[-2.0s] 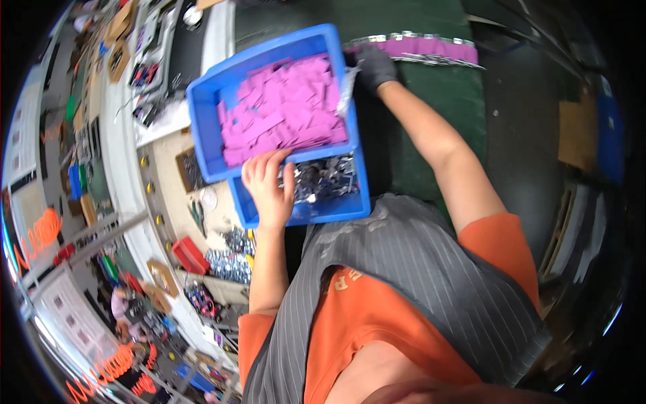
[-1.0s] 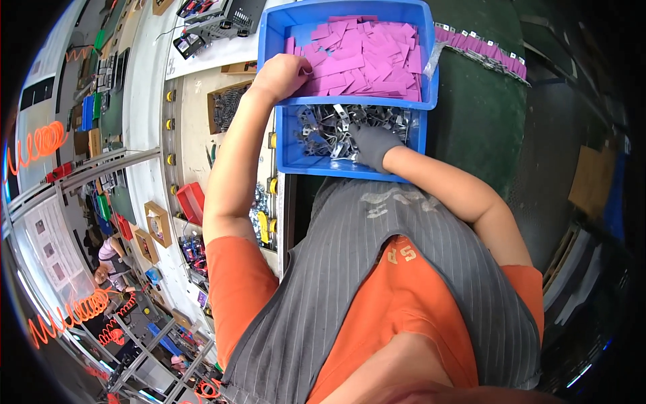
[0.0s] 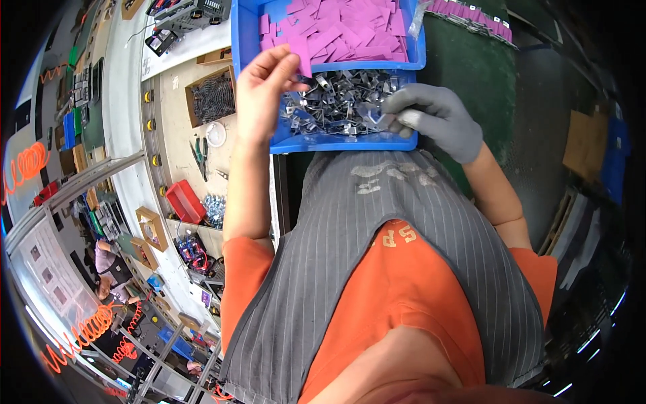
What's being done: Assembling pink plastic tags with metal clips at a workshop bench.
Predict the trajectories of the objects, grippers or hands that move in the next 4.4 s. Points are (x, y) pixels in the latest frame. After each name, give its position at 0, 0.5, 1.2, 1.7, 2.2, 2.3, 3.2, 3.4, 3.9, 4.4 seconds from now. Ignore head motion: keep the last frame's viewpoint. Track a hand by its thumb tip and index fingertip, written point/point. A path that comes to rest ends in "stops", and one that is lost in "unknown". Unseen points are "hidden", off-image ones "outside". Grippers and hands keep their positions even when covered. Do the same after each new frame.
pink plastic sleeve: (300, 56) (378, 90) (430, 90) (504, 63) (508, 56) stops
bent metal clip: (378, 116) (435, 121) (437, 105) (504, 70) (509, 64) stops
pink plastic sleeve: hidden hidden hidden hidden hidden hidden hidden (289, 26) (284, 57) (278, 111)
bent metal clip: hidden hidden hidden hidden hidden hidden (366, 109) (376, 110) (359, 134) (360, 148)
left hand: (295, 57)/(298, 48) (376, 91)/(370, 89) (415, 116)/(439, 92) (397, 128)/(404, 121) (392, 135)/(397, 129) (384, 133)/(386, 129) (317, 55)/(310, 46) (302, 27)/(295, 21) (326, 18)/(320, 15) (322, 85)/(315, 73)
right hand: (412, 117)/(387, 106) (484, 149)/(470, 139) (459, 115)/(452, 103) (513, 80)/(513, 74) (507, 69)/(507, 64) (467, 93)/(464, 86) (384, 116)/(370, 107) (388, 117)/(373, 111) (395, 102)/(383, 96) (405, 94)/(395, 83)

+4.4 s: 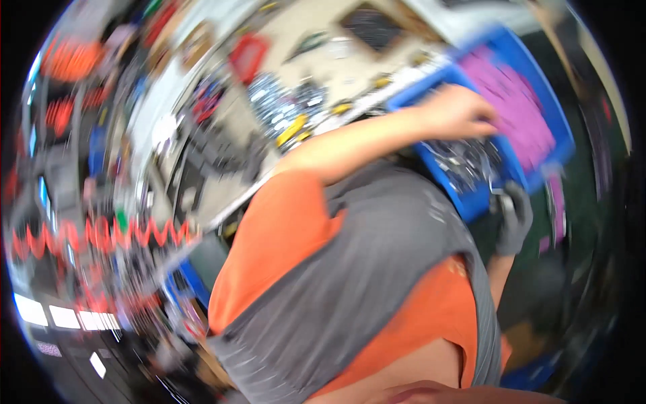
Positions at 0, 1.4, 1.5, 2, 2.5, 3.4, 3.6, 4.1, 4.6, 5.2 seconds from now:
pink plastic sleeve: (489, 120) (544, 245) stops
bent metal clip: (496, 195) (541, 249) (541, 249) (541, 249) (541, 249) (541, 249) (541, 249) (541, 249) (541, 249) hidden
pink plastic sleeve: hidden hidden hidden hidden (502, 93) (530, 173) (530, 183) (532, 222) (533, 214) (538, 236)
bent metal clip: hidden hidden hidden hidden (471, 169) (547, 223) (549, 230) (532, 243) (529, 224) (532, 241)
left hand: (493, 135)/(494, 124) (476, 208)/(482, 210) (477, 207)/(485, 208) (480, 140)/(485, 141) (497, 92)/(495, 84) (509, 166)/(516, 158) (510, 180)/(526, 170) (501, 204)/(529, 210) (505, 201)/(524, 195) (474, 203)/(481, 205)
right hand: (508, 196)/(508, 184) (530, 251)/(534, 252) (533, 254)/(537, 256) (464, 171)/(468, 160) (466, 182)/(466, 168) (526, 252)/(529, 238) (527, 255)/(530, 242) (524, 260)/(524, 241) (519, 232)/(523, 226) (530, 249)/(536, 250)

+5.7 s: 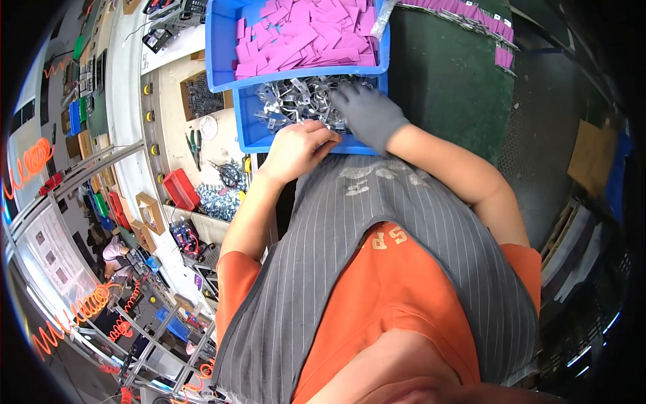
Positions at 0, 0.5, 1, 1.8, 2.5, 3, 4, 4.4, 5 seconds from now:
pink plastic sleeve: hidden hidden hidden hidden (286, 29) (339, 77) (483, 61) (488, 54) (494, 55)
bent metal clip: hidden hidden (421, 114) (430, 93) (428, 109) (419, 106) (482, 71) (489, 64) (494, 67)
pink plastic sleeve: hidden hidden hidden hidden hidden hidden hidden (265, 36) (247, 36)
left hand: (335, 144)/(336, 141) (254, 54)/(254, 46) (258, 53)/(258, 49) (307, 80)/(301, 76) (293, 33)/(284, 23) (339, 93)/(333, 72) (275, 36)/(265, 24) (273, 40)/(266, 34) (242, 40)/(248, 34)
right hand: (347, 112)/(342, 96) (360, 104)/(358, 99) (439, 105)/(434, 100) (431, 99)/(427, 76) (433, 110)/(428, 92) (479, 124)/(464, 87) (492, 81)/(494, 76) (498, 69)/(499, 60) (350, 109)/(337, 85)

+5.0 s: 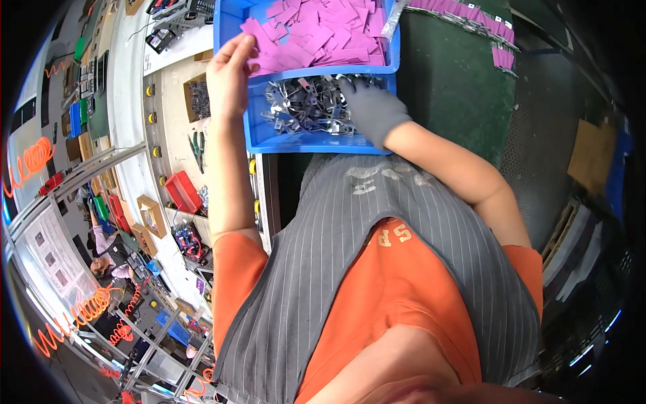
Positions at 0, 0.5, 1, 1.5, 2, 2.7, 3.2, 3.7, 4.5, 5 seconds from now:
pink plastic sleeve: (256, 35) (276, 107) (347, 136) (398, 94) (410, 110) (489, 54) stops
bent metal clip: hidden (334, 116) (384, 137) (397, 106) (402, 124) (480, 62) (485, 64) (496, 68) stops
left hand: (250, 39)/(256, 34) (304, 103)/(296, 107) (353, 119)/(354, 101) (357, 102)/(352, 90) (386, 102)/(405, 96) (381, 105)/(387, 96) (380, 121)/(385, 110) (265, 87)/(262, 79) (300, 66)/(304, 58) (293, 35)/(299, 32)
right hand: (356, 110)/(344, 86) (357, 120)/(342, 108) (427, 133)/(406, 109) (421, 111)/(408, 103) (427, 121)/(413, 115) (488, 65)/(488, 63) (491, 60)/(496, 60) (366, 100)/(359, 87) (356, 115)/(349, 106) (353, 110)/(346, 101)

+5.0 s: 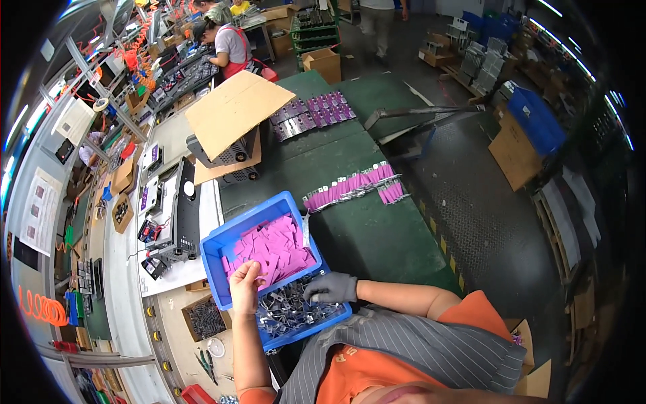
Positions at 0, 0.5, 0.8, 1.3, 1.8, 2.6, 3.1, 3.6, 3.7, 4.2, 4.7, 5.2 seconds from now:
pink plastic sleeve: (259, 273) (290, 279) (303, 288) (319, 282) (323, 289) (371, 210) (382, 198) stops
bent metal clip: (308, 300) (323, 289) (328, 295) (327, 291) (333, 298) (374, 219) (385, 205) stops
pink plastic sleeve: hidden hidden hidden hidden hidden hidden hidden hidden hidden hidden (237, 275) (262, 268)
left hand: (258, 264)/(261, 261) (295, 286)/(287, 281) (307, 292)/(301, 276) (300, 290)/(292, 279) (318, 289)/(330, 279) (313, 284)/(316, 274) (317, 293)/(317, 284) (267, 307)/(266, 303) (264, 308)/(264, 304) (245, 286)/(246, 275) (241, 274)/(242, 271) (265, 267)/(263, 264)
right hand: (317, 300)/(310, 297) (357, 277)/(345, 274) (359, 283)/(346, 279) (349, 282)/(342, 275) (355, 290)/(348, 283) (388, 220)/(387, 215) (390, 209)/(389, 203) (348, 293)/(341, 287) (326, 303)/(316, 296) (317, 291)/(308, 283) (323, 292)/(322, 294) (323, 297)/(319, 299)

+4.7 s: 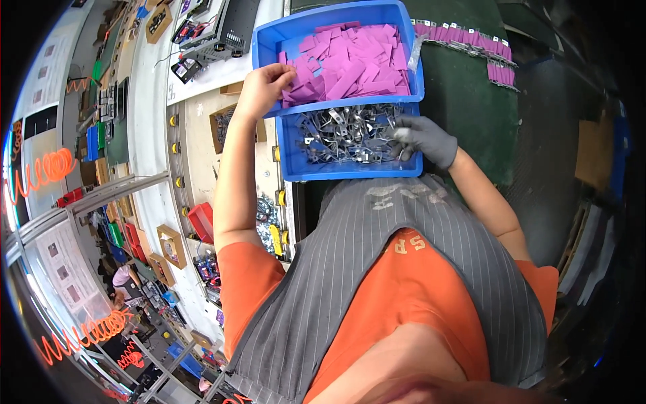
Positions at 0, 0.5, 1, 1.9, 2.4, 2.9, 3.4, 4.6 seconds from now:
pink plastic sleeve: (291, 79) (331, 76) (392, 95) (429, 156) (447, 124) (453, 129) (489, 72) (490, 73)
bent metal clip: (394, 136) (390, 135) (457, 136) (446, 145) (449, 139) (456, 147) (488, 82) (489, 82)
left hand: (297, 78)/(299, 76) (332, 77)/(331, 72) (373, 97)/(370, 91) (400, 161)/(409, 144) (412, 129)/(417, 107) (420, 124)/(434, 115) (396, 140)/(397, 133) (299, 88)/(298, 82)
right hand: (396, 133)/(390, 134) (393, 139)/(385, 139) (456, 143)/(446, 118) (450, 137)/(430, 119) (443, 143)/(437, 129) (450, 152)/(449, 139) (489, 86)/(491, 81) (389, 147)/(379, 128)

